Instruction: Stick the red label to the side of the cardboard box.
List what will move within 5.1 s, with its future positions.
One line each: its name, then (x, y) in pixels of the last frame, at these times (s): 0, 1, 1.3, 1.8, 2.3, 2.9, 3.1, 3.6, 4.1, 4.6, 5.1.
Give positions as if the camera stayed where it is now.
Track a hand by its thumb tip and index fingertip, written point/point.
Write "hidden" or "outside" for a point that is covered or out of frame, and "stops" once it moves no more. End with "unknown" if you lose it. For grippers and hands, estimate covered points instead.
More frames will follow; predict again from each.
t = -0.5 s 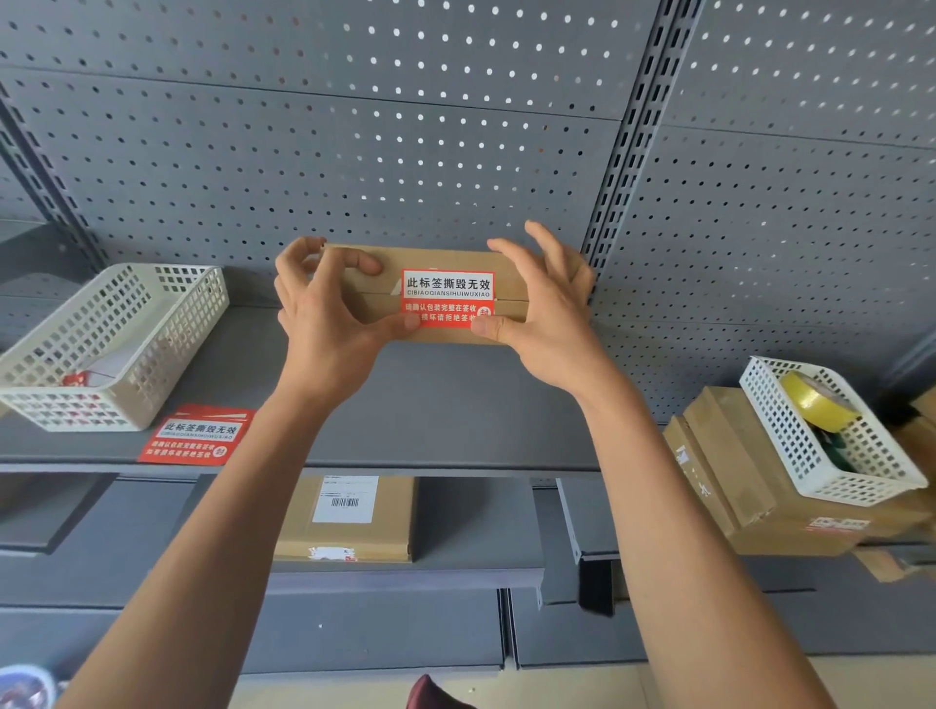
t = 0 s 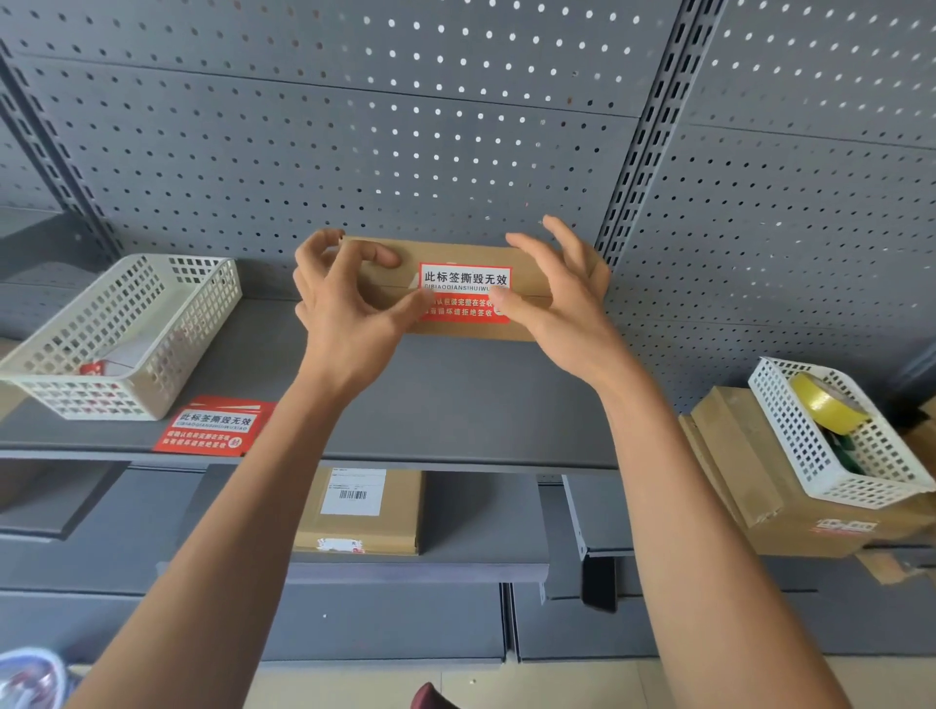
left hand: (430, 292)/(396, 268) (437, 303)/(394, 267) (433, 320)/(394, 268) (462, 319)/(395, 271) (429, 304)/(395, 273) (438, 284)/(391, 268) (429, 283)/(391, 267) (439, 256)/(387, 269) (422, 246)/(385, 260) (429, 302)/(392, 255) (465, 320)/(391, 259)
right hand: (493, 292)/(505, 239) (474, 301)/(506, 242) (482, 315)/(505, 245) (459, 313)/(505, 246) (504, 299)/(510, 241) (483, 287)/(506, 241) (494, 287)/(503, 241) (477, 249)/(495, 252) (511, 252)/(502, 242) (498, 310)/(504, 237) (464, 322)/(509, 235)

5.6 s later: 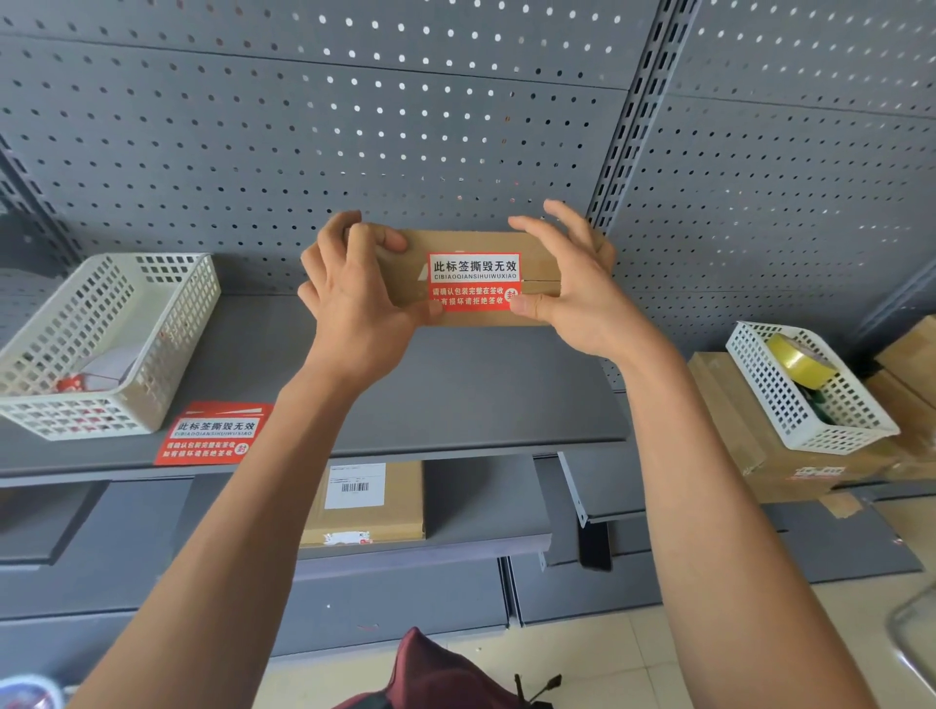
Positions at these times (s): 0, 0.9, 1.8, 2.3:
flat cardboard box with red and white seal label: (467, 278) (468, 292) (454, 327) (450, 332)
left hand: (439, 303)/(398, 244) (424, 285)/(402, 260) (394, 408)/(400, 363) (362, 390)/(378, 390)
right hand: (513, 299)/(513, 219) (521, 288)/(512, 236) (555, 392)/(502, 327) (528, 387)/(522, 336)

